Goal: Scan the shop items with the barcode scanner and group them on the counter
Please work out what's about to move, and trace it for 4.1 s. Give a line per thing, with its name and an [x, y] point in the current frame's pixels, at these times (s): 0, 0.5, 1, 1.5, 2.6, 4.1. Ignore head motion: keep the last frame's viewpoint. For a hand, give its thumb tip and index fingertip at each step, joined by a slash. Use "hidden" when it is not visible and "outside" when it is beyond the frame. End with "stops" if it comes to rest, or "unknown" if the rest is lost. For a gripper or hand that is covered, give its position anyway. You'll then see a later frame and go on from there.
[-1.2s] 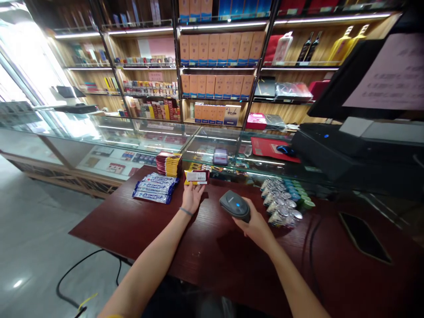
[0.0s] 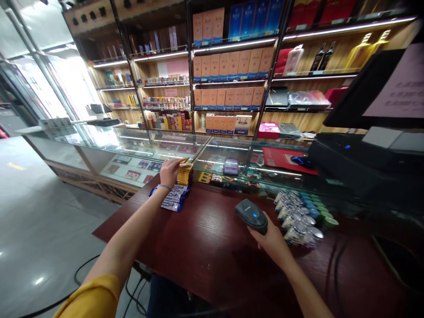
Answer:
gray handheld barcode scanner: [252, 216] [251, 216] [256, 213] [329, 210] [341, 211] [253, 219]
small yellowish foil-topped bottle: [292, 236] [292, 236] [292, 236] [292, 236] [237, 197] [200, 188]
left hand: [180, 165]/[183, 161] [185, 169]/[190, 165] [191, 172]/[191, 162] [250, 202]/[247, 188] [235, 196]/[229, 187] [205, 191]/[201, 183]
right hand: [249, 227]/[251, 218] [249, 227]/[251, 217] [253, 224]/[255, 213] [312, 217]/[319, 234] [319, 215]/[323, 229] [255, 234]/[254, 220]

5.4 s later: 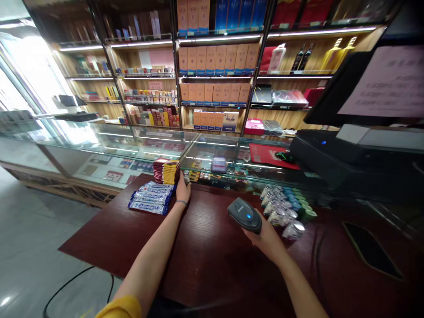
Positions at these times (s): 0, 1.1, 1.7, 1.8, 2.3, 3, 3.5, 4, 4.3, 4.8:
gray handheld barcode scanner: [244, 216] [346, 214] [335, 210] [326, 208] [248, 215] [234, 227] [239, 221] [241, 221] stops
small yellowish foil-topped bottle: [274, 218] [277, 217] [252, 204] [232, 197] [194, 193] [194, 192] [182, 187] [185, 183] stops
left hand: [191, 184]/[183, 171] [277, 225]/[276, 206] [254, 207]/[247, 193] [234, 198]/[223, 184] [192, 190]/[194, 184] [191, 188]/[196, 185] [186, 189]/[182, 182] [189, 186]/[184, 182] [188, 184]/[183, 179] [189, 184]/[182, 178]
right hand: [244, 229]/[244, 214] [324, 216]/[326, 234] [314, 214]/[314, 230] [306, 213]/[307, 229] [247, 227]/[251, 210] [239, 242]/[235, 226] [242, 237]/[241, 219] [244, 235]/[243, 220] stops

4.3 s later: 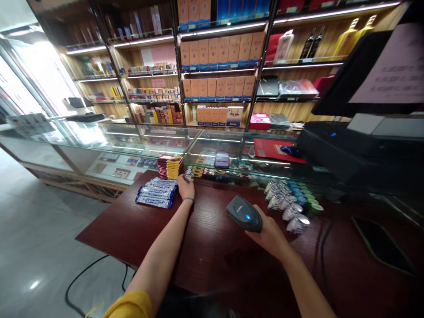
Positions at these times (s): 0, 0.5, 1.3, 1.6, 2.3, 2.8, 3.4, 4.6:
gray handheld barcode scanner: [244, 214] [245, 213] [258, 203] [295, 198] [349, 204] [331, 201] [242, 214] [231, 220]
small yellowish foil-topped bottle: [274, 201] [274, 201] hidden hidden [278, 203] [236, 188] [188, 187] [182, 182]
left hand: [192, 180]/[187, 175] [192, 179]/[186, 173] [196, 185]/[187, 175] [228, 192]/[221, 180] [281, 209]/[280, 193] [241, 191]/[228, 179] [186, 183]/[191, 179] [186, 184]/[180, 176]
right hand: [246, 227]/[246, 214] [247, 226]/[246, 212] [256, 216]/[256, 204] [284, 208]/[286, 200] [328, 208]/[332, 218] [311, 206]/[315, 210] [245, 227]/[244, 205] [235, 232]/[234, 219]

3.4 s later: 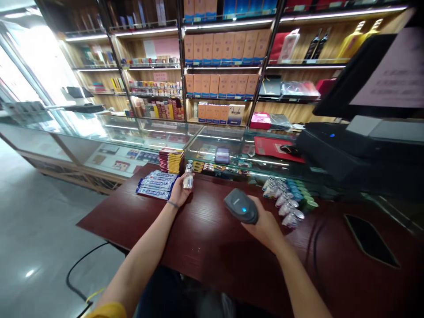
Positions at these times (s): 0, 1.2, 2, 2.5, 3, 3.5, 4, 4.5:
gray handheld barcode scanner: [241, 207] [230, 212] [231, 211] [236, 207] [296, 193] [354, 201] [347, 200] [305, 195]
small yellowish foil-topped bottle: [269, 191] [269, 191] [269, 191] [269, 191] [269, 190] [269, 188] [268, 190] [220, 183]
left hand: [187, 175]/[192, 173] [187, 177]/[181, 170] unknown
right hand: [243, 219]/[244, 198] [233, 223]/[233, 211] [234, 224]/[234, 211] [238, 219]/[239, 207] [282, 200]/[287, 200] [330, 203]/[333, 215] [325, 202]/[326, 214] [289, 200]/[293, 202]

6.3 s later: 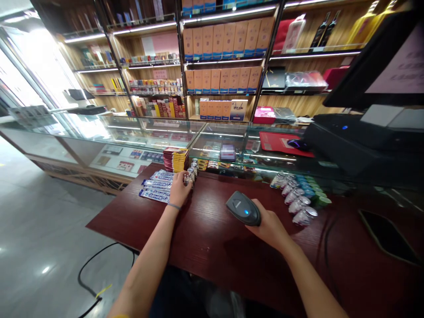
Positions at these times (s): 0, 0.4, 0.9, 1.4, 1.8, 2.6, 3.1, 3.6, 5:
gray handheld barcode scanner: [244, 208] [243, 209] [252, 202] [316, 190] [365, 196] [345, 194] [258, 202] [231, 219] [238, 211]
small yellowish foil-topped bottle: [275, 182] [275, 182] [275, 182] [275, 182] [276, 179] [248, 177] [199, 190] [196, 189] [183, 187]
left hand: [191, 182]/[190, 174] [191, 183]/[190, 176] [193, 178]/[188, 168] [240, 179]/[237, 168] [280, 185]/[278, 173] [258, 180]/[252, 170] [199, 185]/[199, 175] [196, 184]/[197, 177] [188, 191]/[185, 183]
right hand: [248, 222]/[246, 207] [247, 222]/[246, 207] [254, 215]/[254, 201] [303, 198]/[304, 195] [342, 200]/[344, 207] [323, 199]/[327, 204] [258, 215]/[258, 202] [238, 232]/[233, 211] [242, 224]/[241, 209]

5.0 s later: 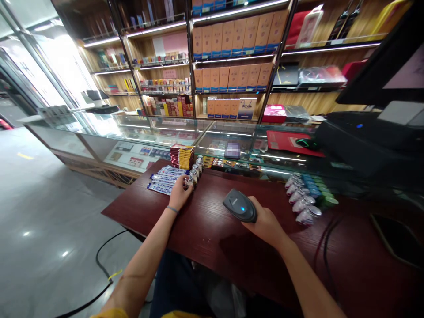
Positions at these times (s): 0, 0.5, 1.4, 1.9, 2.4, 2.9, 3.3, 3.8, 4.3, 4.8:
gray handheld barcode scanner: [240, 206] [241, 205] [398, 204] [403, 206] [323, 193] [248, 206] [249, 206] [257, 201] [265, 200] [265, 201]
small pink foil-topped bottle: [309, 215] [309, 215] [309, 215] [309, 212] [232, 183] [213, 178] [213, 177] [212, 175] [212, 165] [212, 163]
left hand: [193, 186]/[190, 178] [193, 185]/[187, 173] [308, 218]/[303, 196] [312, 220]/[315, 209] [234, 185]/[228, 172] [211, 175]/[212, 169] unknown
right hand: [243, 218]/[242, 204] [244, 218]/[244, 204] [362, 205]/[364, 222] [367, 208]/[367, 224] [307, 200]/[314, 195] [255, 219]/[251, 201] [254, 218]/[254, 208] [260, 214]/[259, 202] [265, 213]/[265, 198] [265, 213]/[265, 201]

